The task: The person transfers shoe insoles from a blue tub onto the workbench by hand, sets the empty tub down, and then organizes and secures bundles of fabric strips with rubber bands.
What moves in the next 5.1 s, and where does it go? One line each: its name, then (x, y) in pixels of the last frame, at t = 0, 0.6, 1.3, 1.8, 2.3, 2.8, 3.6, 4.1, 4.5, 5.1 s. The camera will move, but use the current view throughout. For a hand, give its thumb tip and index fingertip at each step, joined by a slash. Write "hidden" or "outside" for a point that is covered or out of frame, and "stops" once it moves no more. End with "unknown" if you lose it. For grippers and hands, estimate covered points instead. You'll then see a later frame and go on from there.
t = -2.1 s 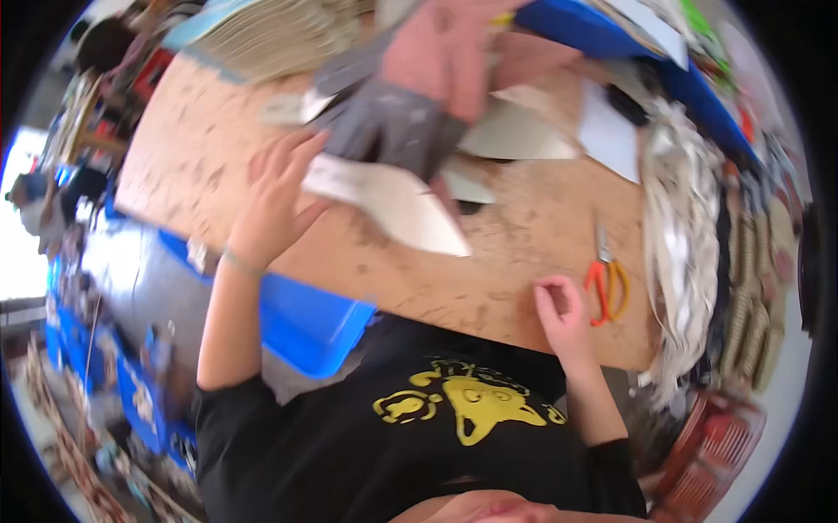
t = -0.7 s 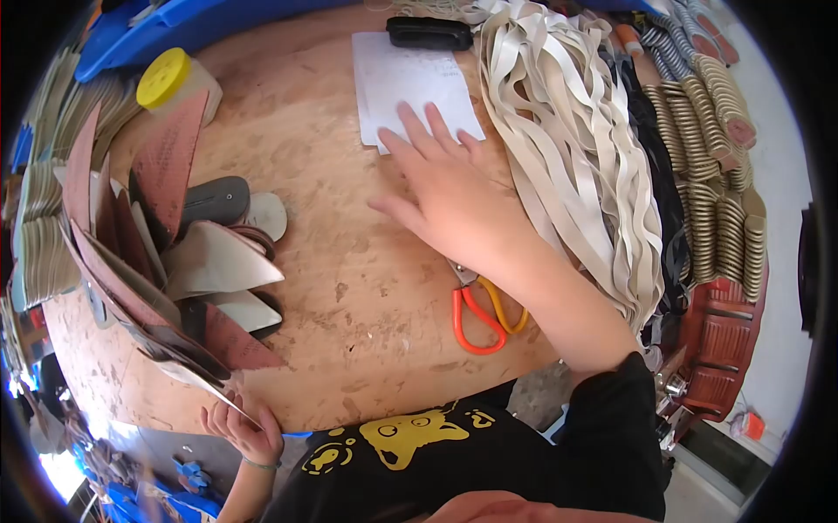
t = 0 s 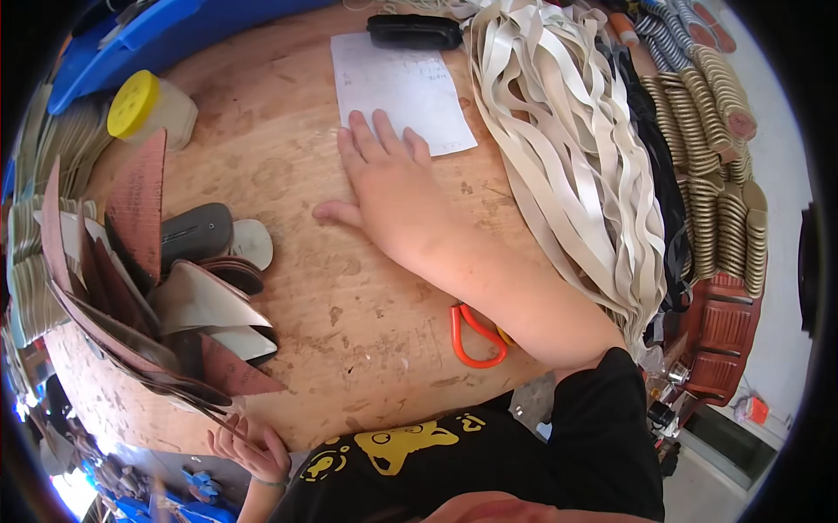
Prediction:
bundle of black fabric strips: (653, 163) (653, 163) (653, 163) (653, 163) (653, 163) (653, 163) (653, 163) (653, 163) (656, 129) (658, 173)
right hand: (321, 205)/(351, 129) (331, 224)/(354, 137) outside outside outside (663, 472)/(661, 437) (680, 153)/(682, 143) (617, 74)/(625, 71) (664, 79)/(661, 80) (638, 142)/(648, 124)

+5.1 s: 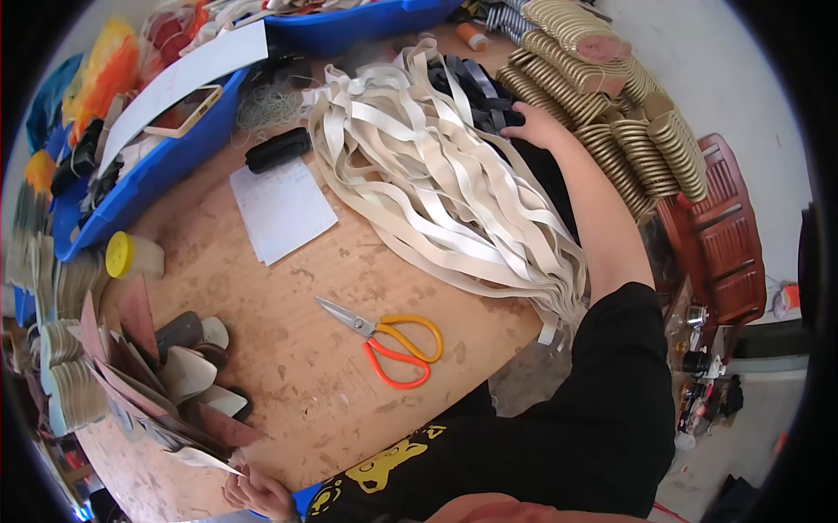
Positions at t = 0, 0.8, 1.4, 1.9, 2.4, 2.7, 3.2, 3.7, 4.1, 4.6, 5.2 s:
bundle of black fabric strips: (530, 150) (505, 127) (500, 113) (560, 179) (563, 182) (573, 185) (578, 232) (575, 362) outside (396, 376) (368, 437)
right hand: (503, 134)/(512, 111) (476, 101)/(493, 87) (495, 48)/(491, 43) (551, 133)/(558, 87) (603, 269)/(627, 235) (620, 254)/(640, 224) unknown

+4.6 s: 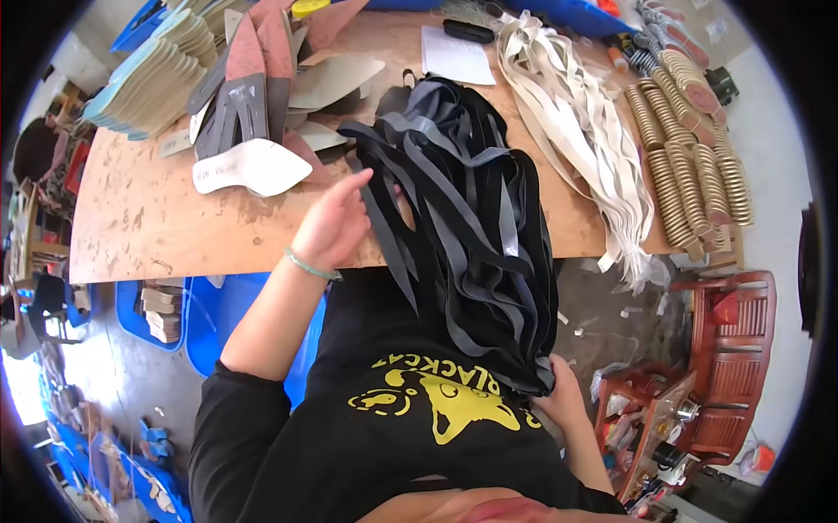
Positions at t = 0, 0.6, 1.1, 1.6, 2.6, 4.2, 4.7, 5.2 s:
bundle of black fabric strips: (474, 222) (462, 206) (453, 192) (462, 243) (468, 254) hidden (566, 342) (536, 286)
left hand: (366, 172)/(395, 170) (370, 150)/(377, 141) (378, 183)/(393, 158) (424, 138)/(451, 125) (417, 111)/(407, 104) unknown
right hand: (529, 389)/(542, 355) (489, 261)/(496, 250) (426, 202)/(415, 179) (463, 165)/(430, 136) (556, 408)/(529, 376) unknown

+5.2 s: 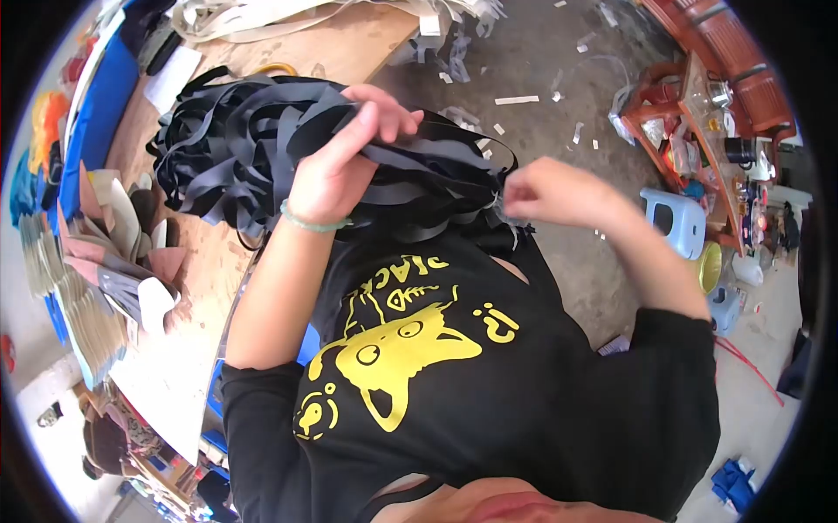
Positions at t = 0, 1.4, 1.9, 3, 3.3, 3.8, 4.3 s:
bundle of black fabric strips: (314, 144) (368, 169) (301, 156) (290, 159) (295, 147) (226, 160) (226, 160)
white rubber band: (499, 204) (503, 175) (509, 160) (581, 39) (578, 22) (339, 77) (208, 164)
left hand: (369, 107)/(387, 116) (315, 232)/(336, 217) (487, 208)/(483, 132) (439, 216)/(433, 184) (459, 207)/(441, 172) (352, 105)/(348, 74) (182, 191)/(183, 190)
right hand: (514, 214)/(519, 209) (506, 161)/(507, 163) (516, 172)/(517, 170) (603, 8)/(594, 7) (598, 9)/(585, 6) (351, 70)/(350, 76) (226, 92)/(267, 115)

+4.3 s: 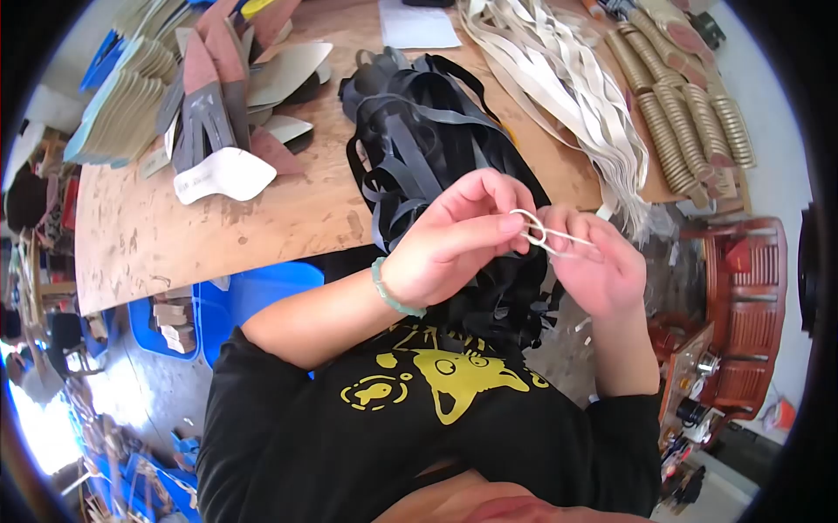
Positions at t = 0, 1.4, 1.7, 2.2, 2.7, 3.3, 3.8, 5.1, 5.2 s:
bundle of black fabric strips: (439, 157) (449, 182) (445, 180) (433, 174) (422, 165) (424, 165) (437, 181) (445, 233) (436, 242)
white rubber band: (543, 233) (481, 102) (440, 97) (448, 91) (460, 72) (508, 122) (470, 72) (400, 142) (426, 187)
left hand: (511, 220)/(507, 216) (390, 135)/(365, 112) (398, 121)/(382, 108) (400, 85)/(409, 66) (432, 103)/(441, 77) (426, 111)/(437, 93) (425, 149)/(404, 129) (288, 90)/(276, 117) (344, 114)/(312, 119)
right hand: (601, 223)/(595, 260) (441, 118)/(471, 81) (397, 127)/(414, 90) (395, 109)/(388, 70) (396, 76)/(402, 36) (456, 105)/(430, 72) (405, 85)/(403, 54) (468, 209)/(447, 165) (465, 220)/(439, 181)

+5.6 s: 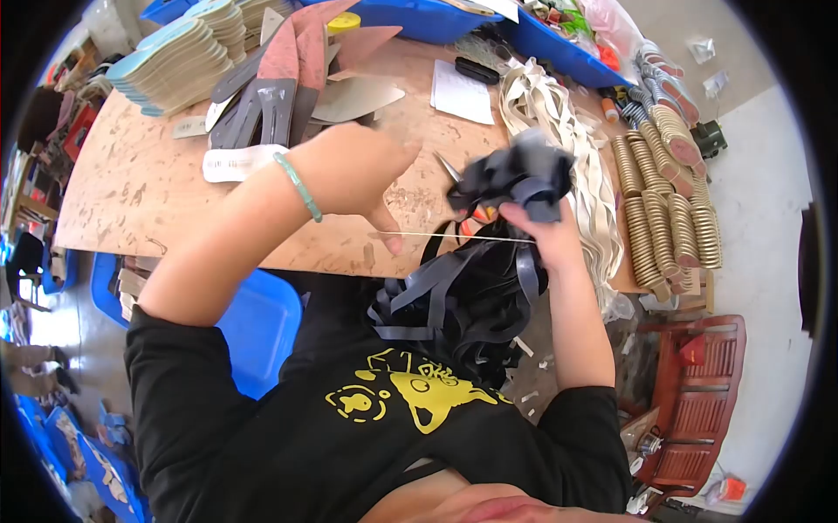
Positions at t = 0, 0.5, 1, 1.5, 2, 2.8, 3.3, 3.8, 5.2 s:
bundle of black fabric strips: (474, 268) (492, 262) (482, 262) (483, 276) (478, 282) (478, 291) (468, 253) (475, 241) (661, 360)
white rubber band: (452, 237) (486, 201) (479, 227) (492, 215) (485, 219) (517, 206) (480, 218) (485, 210) hidden
left hand: (388, 234)/(407, 164) (445, 173)/(467, 131) (515, 266)/(522, 185) (493, 218)/(483, 190) (483, 222)/(479, 175) (477, 233)/(484, 217) (454, 190)/(450, 166) (499, 179)/(495, 149) (406, 339)/(411, 324)
right hand: (507, 210)/(518, 187) (520, 207)/(525, 180) (500, 258)/(503, 207) (500, 220)/(508, 215) (498, 219)/(499, 224) (550, 188)/(535, 185) (529, 199)/(520, 199) (509, 192)/(494, 157) unknown

